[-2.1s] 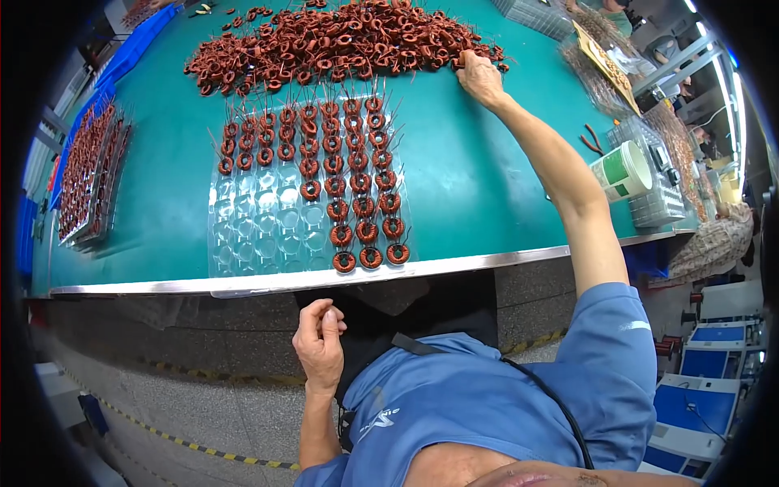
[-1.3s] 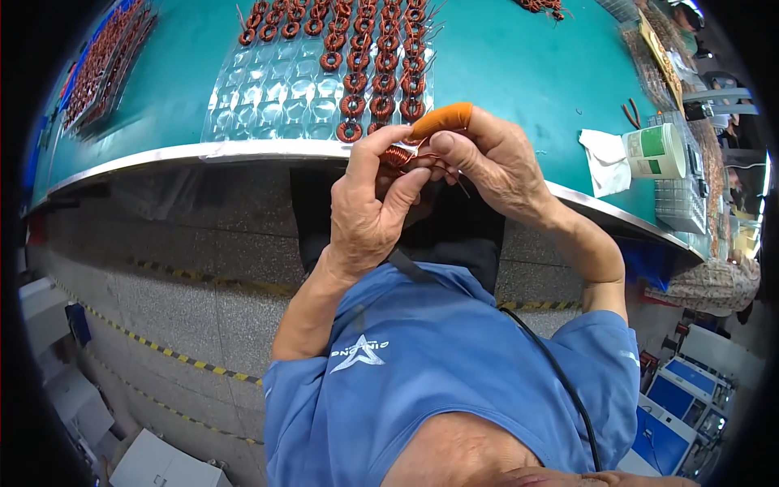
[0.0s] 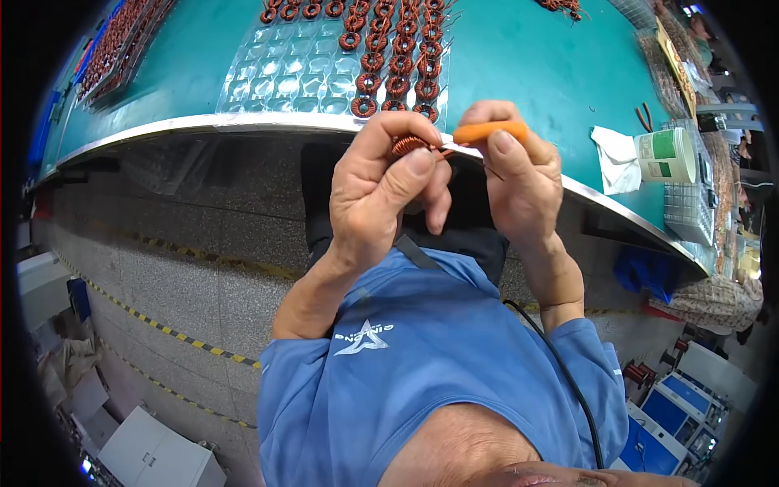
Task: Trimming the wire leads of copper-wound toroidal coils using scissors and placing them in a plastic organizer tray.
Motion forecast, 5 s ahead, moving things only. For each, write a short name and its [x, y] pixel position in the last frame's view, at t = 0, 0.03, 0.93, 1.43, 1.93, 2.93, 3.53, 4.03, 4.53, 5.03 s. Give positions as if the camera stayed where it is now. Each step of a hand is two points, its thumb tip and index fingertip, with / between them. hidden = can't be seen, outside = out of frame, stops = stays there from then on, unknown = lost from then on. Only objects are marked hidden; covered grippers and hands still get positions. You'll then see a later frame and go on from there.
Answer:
copper-wound toroidal coil: [409, 147] [409, 145] [396, 151] [393, 167] [390, 177] [421, 181] [416, 162] [411, 162] [399, 163] [392, 158]
left hand: [424, 160]/[441, 141] [419, 153]/[435, 134] [419, 167]/[417, 136] [392, 164]/[408, 164] [410, 176]/[410, 165] [428, 200]/[429, 172] [417, 174]/[417, 162] [419, 177]/[416, 156] [411, 160]/[425, 147] [406, 156]/[415, 144]
right hand: [512, 145]/[476, 133] [507, 142]/[472, 125] [458, 172]/[458, 163] [456, 152]/[443, 136] [452, 160]/[440, 153] [454, 154]/[443, 164] [438, 154]/[440, 159] [444, 144]/[440, 156] [432, 151]/[429, 123] [416, 151]/[422, 126]

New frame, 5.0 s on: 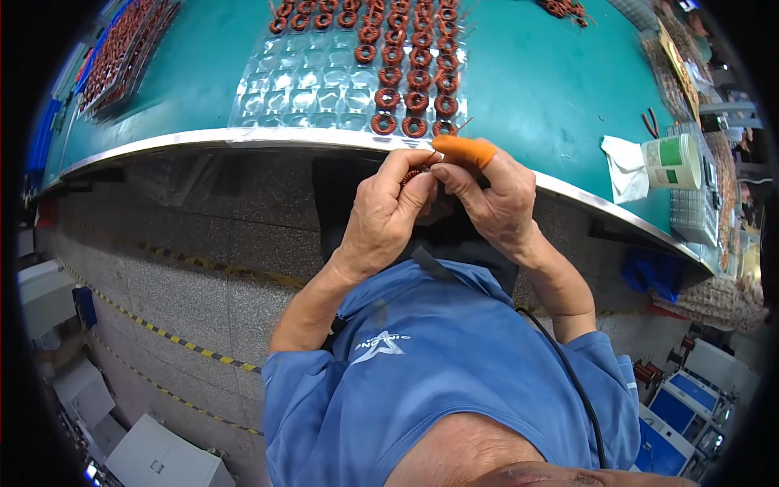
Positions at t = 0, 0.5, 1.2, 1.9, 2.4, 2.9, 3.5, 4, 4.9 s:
copper-wound toroidal coil: [415, 175] [362, 70] stops
copper-wound toroidal coil: hidden hidden hidden [473, 41] [446, 166] [438, 149] [400, 148] [416, 152] [412, 172]
left hand: [430, 174]/[437, 160] [354, 188]/[356, 172] [349, 195]/[354, 186] [395, 161]/[406, 141] [472, 187]/[470, 145] [461, 168]/[462, 134] [428, 152]/[429, 139] [445, 165]/[446, 138] [428, 165]/[441, 168]
right hand: [440, 169]/[446, 144] [363, 58]/[360, 49] outside [504, 49]/[493, 38] [489, 136]/[466, 130] [499, 177]/[500, 157] [475, 131]/[452, 124] [473, 151]/[458, 147] [475, 147]/[458, 141]

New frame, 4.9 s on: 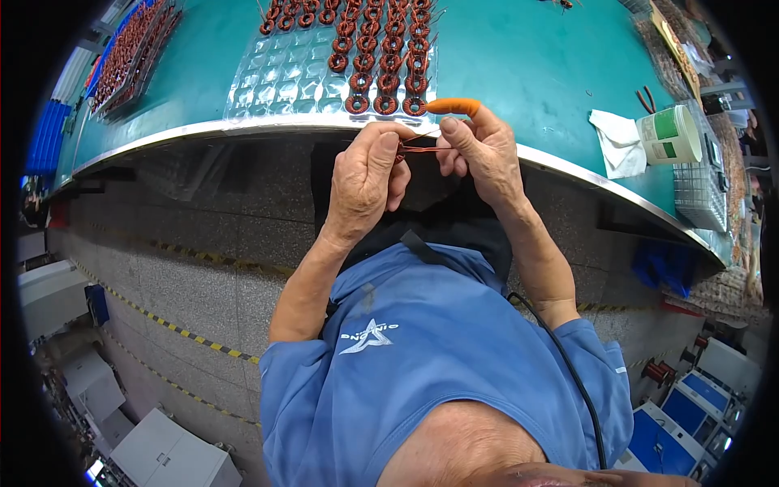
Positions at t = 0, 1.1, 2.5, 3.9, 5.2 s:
copper-wound toroidal coil: [394, 152] [421, 166] [333, 82] stops
left hand: [391, 134]/[412, 141] [432, 184]/[430, 147] [345, 181]/[329, 145] [390, 197]/[398, 186] [451, 138]/[459, 124]
right hand: [442, 118]/[430, 116] [459, 140]/[451, 151] [336, 67]/[338, 60] outside outside

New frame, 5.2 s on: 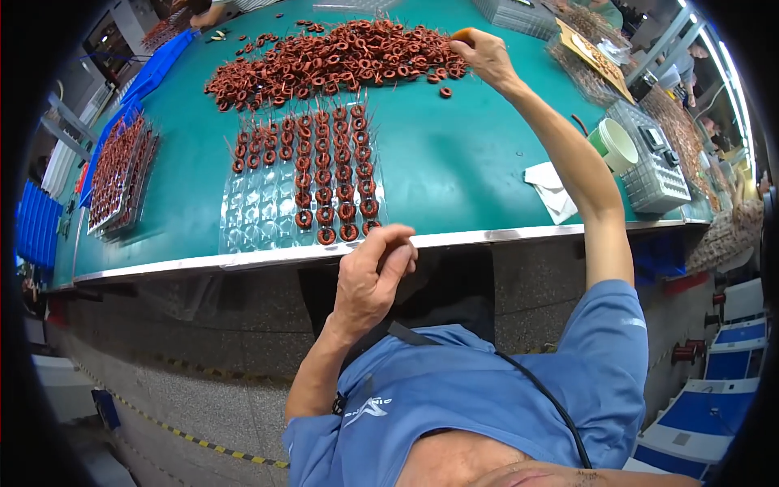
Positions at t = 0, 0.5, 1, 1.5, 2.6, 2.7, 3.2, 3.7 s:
copper-wound toroidal coil: [453, 46] [442, 106] [420, 221] hidden [404, 243] [407, 245] [394, 252] [401, 252]
left hand: [403, 248]/[406, 234] [413, 193]/[407, 160] [411, 222]/[423, 215] [415, 226]/[426, 225] [421, 249]/[417, 224] [424, 251]/[419, 227] [392, 254]/[396, 240] [397, 251]/[404, 240]
right hand: [450, 45]/[453, 40] [422, 191]/[419, 169] [434, 208]/[432, 195] [437, 253]/[447, 243] [456, 235]/[435, 232] [452, 232]/[433, 232] [442, 227]/[433, 216] [451, 225]/[438, 234]

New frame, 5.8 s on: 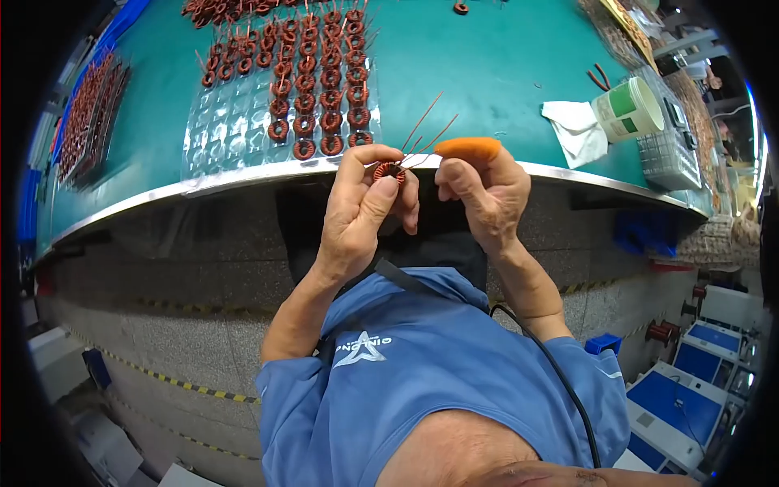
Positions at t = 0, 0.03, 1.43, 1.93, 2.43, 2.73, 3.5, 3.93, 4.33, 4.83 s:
copper-wound toroidal coil: [388, 174] [384, 175] [276, 154] stops
copper-wound toroidal coil: [460, 9] [460, 9] hidden [412, 61] [364, 168] [400, 172] [375, 173] [386, 176] [398, 178] [382, 164]
left hand: [390, 176]/[401, 155] [387, 177]/[397, 156] [329, 233]/[334, 227] [372, 202]/[366, 176] [372, 172]/[360, 140] [378, 178]/[389, 154] [368, 175]/[372, 157] [379, 179]/[392, 161] [368, 173]/[389, 165] [402, 172]/[396, 134]
right hand: [441, 161]/[438, 151] [441, 163]/[438, 146] [455, 4]/outside [423, 46]/[419, 40] [381, 175]/[387, 134] [412, 129]/[401, 105] [403, 152]/[390, 147] [412, 211]/[419, 192] [427, 158]/[417, 152] [433, 153]/[413, 151]

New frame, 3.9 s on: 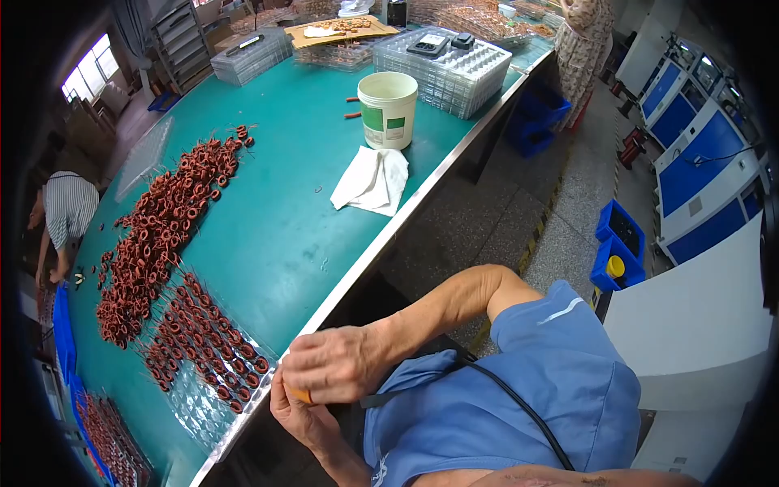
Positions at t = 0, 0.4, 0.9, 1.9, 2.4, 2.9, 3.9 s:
copper-wound toroidal coil: [278, 387] [281, 386] [256, 400] [275, 397] [310, 391] [314, 383] hidden
left hand: [284, 383]/[284, 363] [269, 394]/[277, 376] [283, 376]/[263, 356] [297, 374]/[296, 363] [309, 388]/[306, 377] [300, 387]/[313, 368] [300, 377]/[295, 372]
right hand: [311, 388]/[300, 378] [278, 365]/[277, 360] [288, 346]/[286, 347] [297, 342]/[280, 335] [305, 354]/[308, 360] [313, 371]/[313, 361] [304, 371]/[311, 376]

